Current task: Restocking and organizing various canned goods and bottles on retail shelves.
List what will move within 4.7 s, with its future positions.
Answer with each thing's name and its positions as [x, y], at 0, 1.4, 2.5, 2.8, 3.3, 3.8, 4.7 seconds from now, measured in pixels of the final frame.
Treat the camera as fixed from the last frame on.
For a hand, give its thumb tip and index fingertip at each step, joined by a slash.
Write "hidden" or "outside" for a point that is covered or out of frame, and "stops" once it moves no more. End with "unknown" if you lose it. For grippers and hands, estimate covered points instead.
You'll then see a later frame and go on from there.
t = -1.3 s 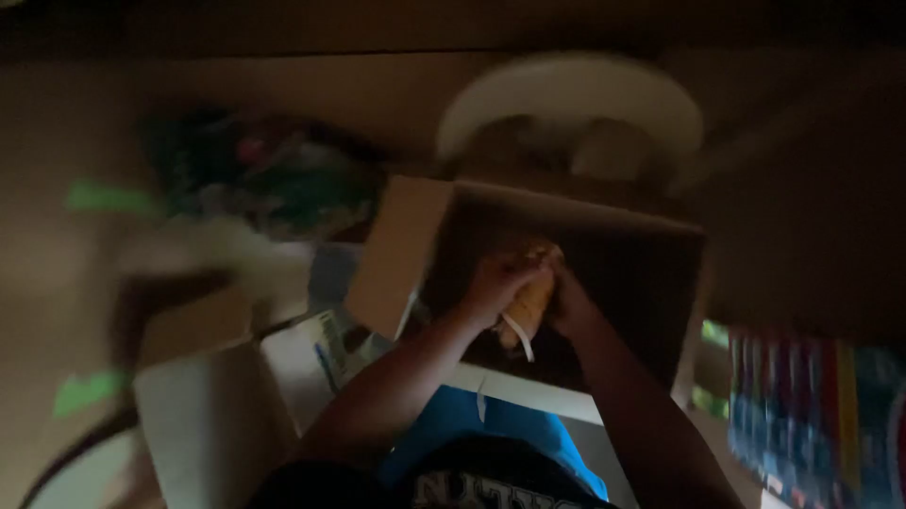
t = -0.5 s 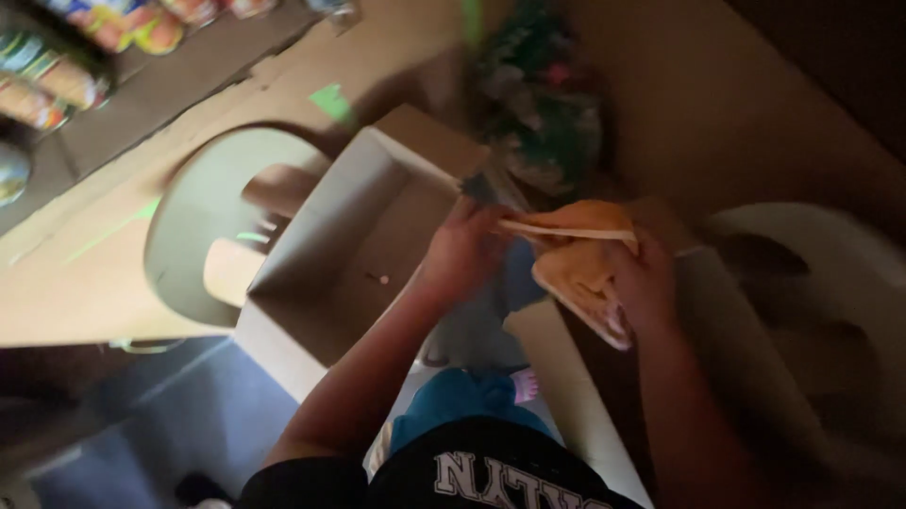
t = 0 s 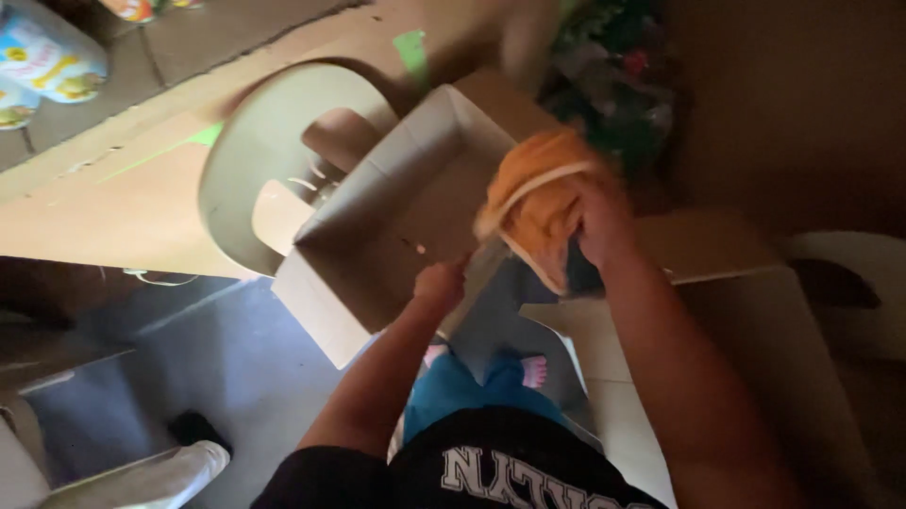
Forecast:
orange cloth: [538, 205] [521, 230] [527, 222] stops
wide red Lucky 7 can: hidden hidden outside outside outside outside [401, 171]
wide red Lucky 7 can: hidden outside outside outside outside outside [396, 204]
left hand: [459, 281]/[467, 253] [500, 274]/[491, 245] outside outside outside outside [406, 213]/[382, 169]
right hand: [570, 181]/[565, 166] [524, 246]/[519, 228] outside outside outside outside [395, 206]/[405, 160]

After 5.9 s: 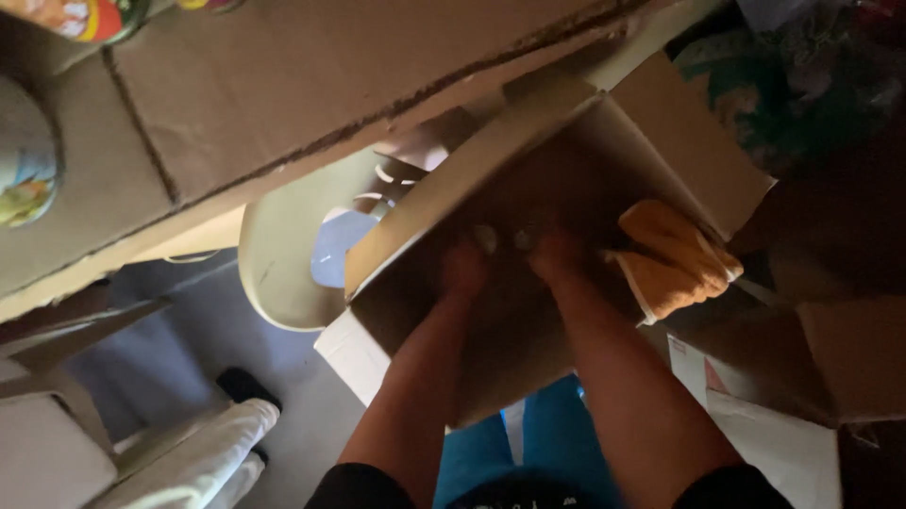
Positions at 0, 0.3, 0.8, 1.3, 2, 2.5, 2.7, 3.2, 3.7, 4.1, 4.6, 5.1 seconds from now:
wide red Lucky 7 can: [483, 239] [487, 244] [486, 252] [485, 260] stops
yellow Argentina can: outside outside outside outside hidden hidden hidden [575, 339] [498, 313] [483, 300] hidden hidden
yellow Argentina can: outside outside outside outside outside outside [368, 10] [473, 308] [442, 300] [453, 288] hidden hidden
left hand: [479, 268]/[454, 247] [491, 265]/[473, 252] [502, 262]/[495, 256] [584, 378]/[566, 338] unknown
right hand: [513, 257]/[518, 221] [513, 252]/[520, 224] [515, 254]/[516, 233] [616, 264]/[629, 216] unknown

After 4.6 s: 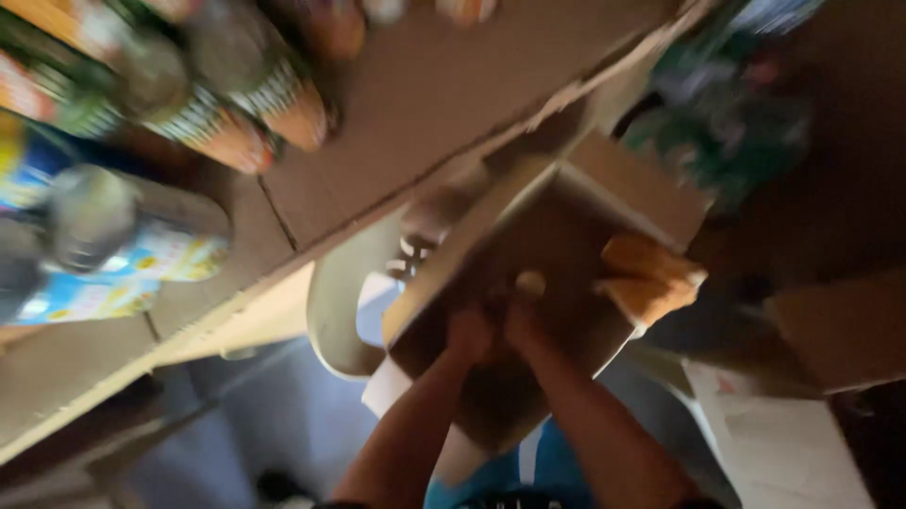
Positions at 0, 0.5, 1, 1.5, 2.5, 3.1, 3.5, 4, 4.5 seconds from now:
slim red-orange Lucky 7 can: [471, 58] [471, 58] [471, 58] [474, 65] [477, 81] [478, 96] [626, 351] [519, 352] [520, 303]
stack of two wide red Lucky 7 cans: outside outside outside outside outside outside [894, 376] [574, 360] [559, 326]
left hand: [488, 318]/[484, 304] [541, 349]/[533, 325] [564, 129]/[472, 12] [536, 122]/[441, 25] [520, 112]/[436, 51] [533, 101]/[433, 66] [629, 334]/[527, 202] [541, 366]/[506, 319] [538, 315]/[507, 283]
right hand: [483, 325]/[476, 315] [517, 301]/[504, 283] [567, 24]/outside outside outside [543, 27]/outside [715, 299]/outside [558, 362]/[591, 315] [545, 328]/[579, 301]

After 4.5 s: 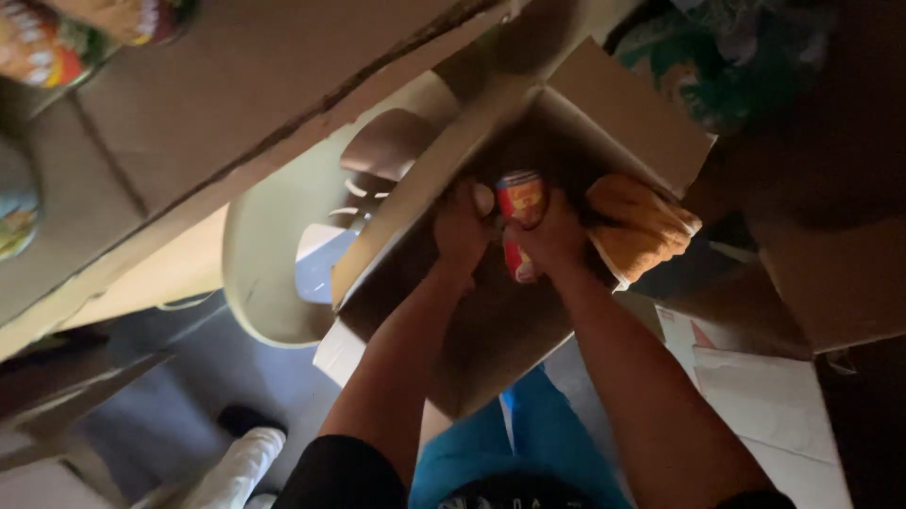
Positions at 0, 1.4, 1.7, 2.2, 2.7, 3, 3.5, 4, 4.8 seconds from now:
slim red-orange Lucky 7 can: [481, 201] [512, 191] [491, 205] [480, 212] [469, 219] stops
stack of two wide red Lucky 7 cans: [522, 223] [550, 202] [528, 215] [516, 207] [505, 198] stops
left hand: [501, 214]/[467, 179] [544, 216]/[528, 167] [528, 240]/[525, 204] [526, 247]/[533, 228] unknown
right hand: [507, 226]/[546, 197] [520, 229]/[541, 197] [512, 233]/[524, 209] [533, 203]/[529, 187] outside outside outside outside unknown

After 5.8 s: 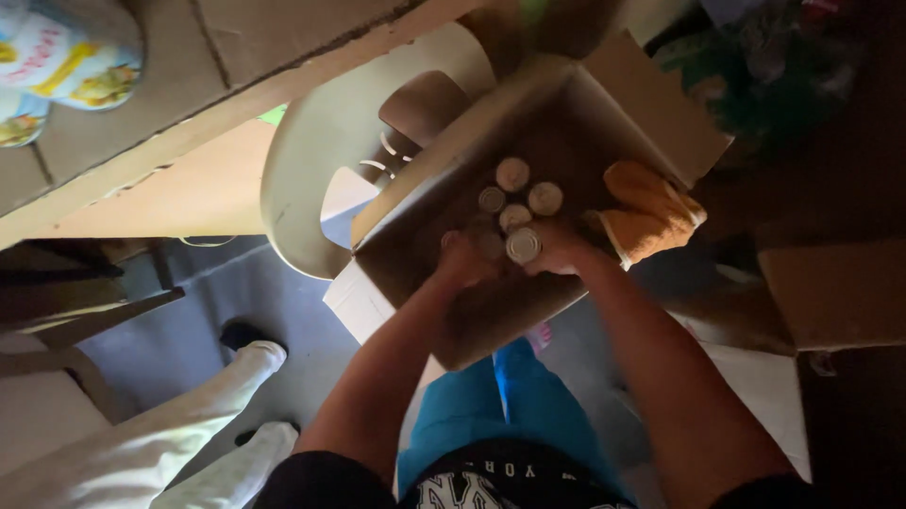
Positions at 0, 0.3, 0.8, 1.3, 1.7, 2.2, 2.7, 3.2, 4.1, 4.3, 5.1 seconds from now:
slim red-orange Lucky 7 can: [524, 246] [521, 247] [521, 241] [542, 267] stops
slim red-orange Lucky 7 can: [487, 246] [493, 255] [488, 254] [515, 280] stops
left hand: [503, 261]/[479, 217] [517, 263]/[501, 231] [515, 254]/[508, 242] [550, 235]/[565, 201] outside outside outside unknown
right hand: [525, 272]/[511, 243] [523, 239]/[518, 228] [512, 231]/[515, 240] [539, 200]/[524, 159] outside unknown

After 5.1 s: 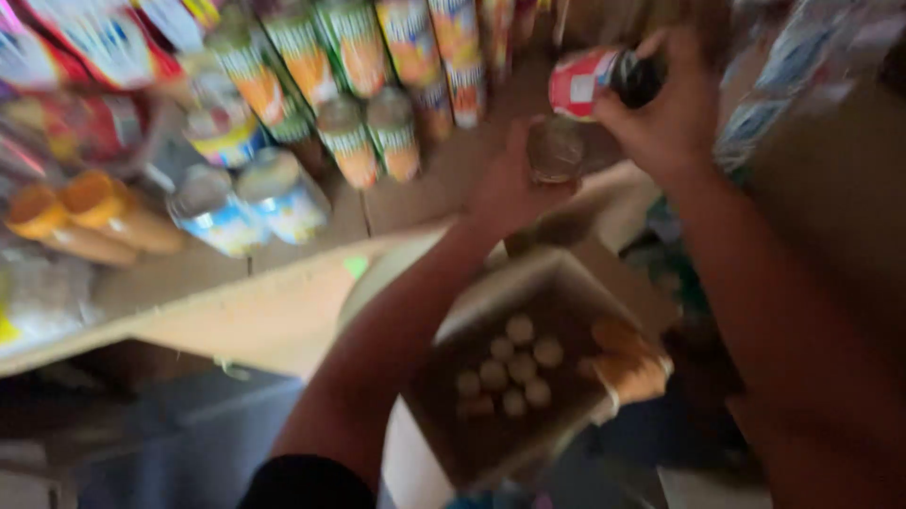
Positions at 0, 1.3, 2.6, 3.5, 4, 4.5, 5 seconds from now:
wide red Lucky 7 can: [556, 148] [448, 374] hidden hidden hidden [437, 409] hidden
wide red Lucky 7 can: [602, 82] [482, 394] hidden hidden hidden [487, 432] [487, 432]
slim red-orange Lucky 7 can: outside outside outside outside outside [546, 99] [547, 311]
slim red-orange Lucky 7 can: [495, 36] [495, 36] [495, 36] [477, 55] [493, 87] [524, 166] [511, 333]
left hand: [577, 189]/[539, 117] [463, 399]/[455, 385] [502, 172]/[479, 123] [504, 143]/[482, 108] [489, 137]/[473, 97] [545, 181]/[501, 138] [531, 358]/[507, 311]
right hand: [602, 103]/[641, 65] [472, 413]/[471, 402] [529, 90]/[533, 72] [474, 16]/outside [486, 50]/[515, 11] [519, 161]/[548, 97] [538, 359]/[554, 322]

